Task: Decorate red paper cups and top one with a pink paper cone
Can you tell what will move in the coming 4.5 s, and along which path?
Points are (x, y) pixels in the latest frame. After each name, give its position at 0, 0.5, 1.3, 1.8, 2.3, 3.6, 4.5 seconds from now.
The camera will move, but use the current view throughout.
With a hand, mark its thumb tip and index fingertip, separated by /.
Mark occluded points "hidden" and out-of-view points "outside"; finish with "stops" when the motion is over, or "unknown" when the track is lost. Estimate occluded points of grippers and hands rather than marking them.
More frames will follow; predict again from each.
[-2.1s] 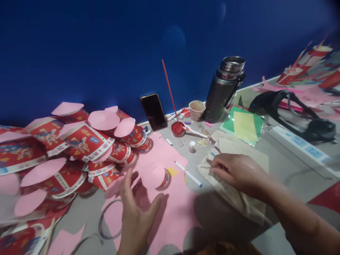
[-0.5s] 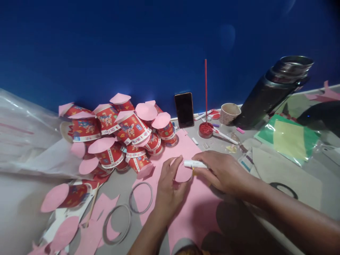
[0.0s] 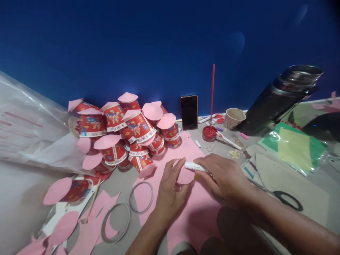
white glue stick: (195, 166) (197, 166) (208, 153) (207, 211) (196, 210) (202, 206) (222, 149)
left hand: (188, 178)/(187, 160) (188, 178)/(188, 160) (189, 177)/(187, 160) (195, 214)/(194, 193) (200, 214)/(202, 205) (202, 208)/(194, 180) (193, 179)/(171, 156)
right hand: (197, 170)/(194, 166) (198, 169)/(196, 163) (211, 150)/(209, 160) (214, 222)/(210, 209) (218, 207)/(214, 210) (200, 213)/(196, 204) (221, 152)/(223, 150)

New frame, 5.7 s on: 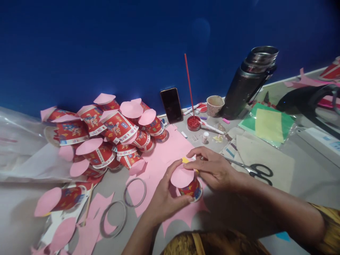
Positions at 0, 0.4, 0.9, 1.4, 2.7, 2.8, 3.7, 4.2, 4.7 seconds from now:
red paper cup with pink cone top: (186, 181) (187, 181) (187, 182) (184, 180) (102, 189) (114, 186) (156, 148) (159, 150) (159, 150)
scalloped pink paper sheet: (183, 214) (183, 214) (183, 214) (183, 214) (183, 214) (183, 214) (183, 214) (183, 214) (198, 186)
left hand: (190, 196)/(181, 161) (192, 196)/(183, 161) (192, 199)/(183, 163) (190, 196)/(178, 161) (116, 187)/(87, 180) (127, 184)/(99, 175) (163, 152)/(148, 142) (164, 177)/(156, 164) (192, 202)/(194, 181)
right hand: (198, 167)/(185, 169) (197, 167)/(185, 171) (197, 168)/(186, 172) (201, 161)/(190, 163) (193, 170)/(189, 175) (193, 171)/(189, 175) (195, 169)/(190, 174) (196, 165)/(197, 160) (199, 158)/(198, 153)

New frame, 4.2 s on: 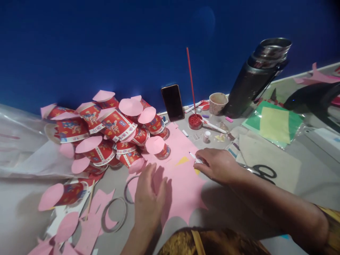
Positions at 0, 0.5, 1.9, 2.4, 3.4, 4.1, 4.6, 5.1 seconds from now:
white pen with blue end: (197, 159) (199, 153) (182, 175) (185, 167) (188, 169) (201, 148) (209, 146) (205, 150)
scalloped pink paper sheet: (182, 190) (199, 184) (190, 212) (194, 213) (196, 216) (189, 194) (188, 180) (189, 183)
yellow paper piece: (183, 161) (183, 161) (183, 161) (183, 161) (182, 186) (190, 154) (192, 148) (192, 148)
left hand: (164, 175)/(156, 162) (192, 200)/(194, 179) (175, 210)/(165, 218) (177, 215)/(171, 219) (178, 217)/(173, 224) (178, 176)/(171, 181) (174, 166)/(171, 162) (172, 173)/(172, 165)
right hand: (196, 164)/(198, 158) (199, 157)/(198, 152) (184, 189)/(178, 174) (186, 177)/(183, 165) (185, 172)/(187, 173) (200, 150)/(194, 148) (202, 146)/(200, 149) (201, 151)/(196, 151)

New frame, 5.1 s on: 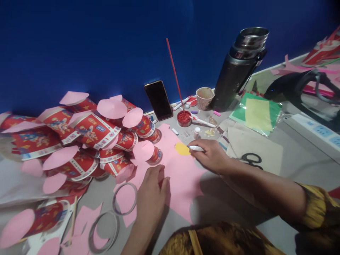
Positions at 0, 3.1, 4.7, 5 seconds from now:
white pen with blue end: (197, 148) (194, 152) hidden (189, 155)
right hand: (193, 150)/(187, 150) (182, 181)/(196, 181) unknown

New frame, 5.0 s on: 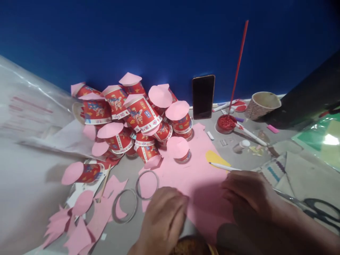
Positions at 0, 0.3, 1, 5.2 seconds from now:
white pen with blue end: (226, 167) (225, 167) (224, 166) (219, 165)
thin grey tape ring: (147, 185) (147, 185) (177, 197) (168, 193)
left hand: (180, 205)/(188, 204) (151, 198)/(150, 195) (171, 215)/(179, 218) unknown
right hand: (222, 192)/(231, 199) (222, 191)/(228, 198) (222, 190)/(224, 196) unknown

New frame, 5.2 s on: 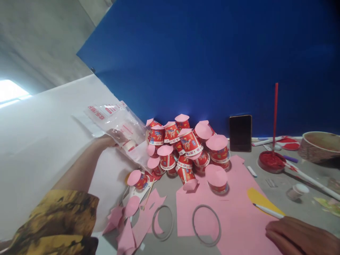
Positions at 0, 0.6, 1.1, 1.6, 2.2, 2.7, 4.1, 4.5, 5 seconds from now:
white pen with blue end: (270, 212) (270, 212) (270, 212) (270, 212) (270, 212) (270, 212) (325, 241) outside outside
red paper cup with white rims: hidden hidden hidden (263, 217) (265, 211) (262, 216) (254, 215) (254, 215) (259, 218)

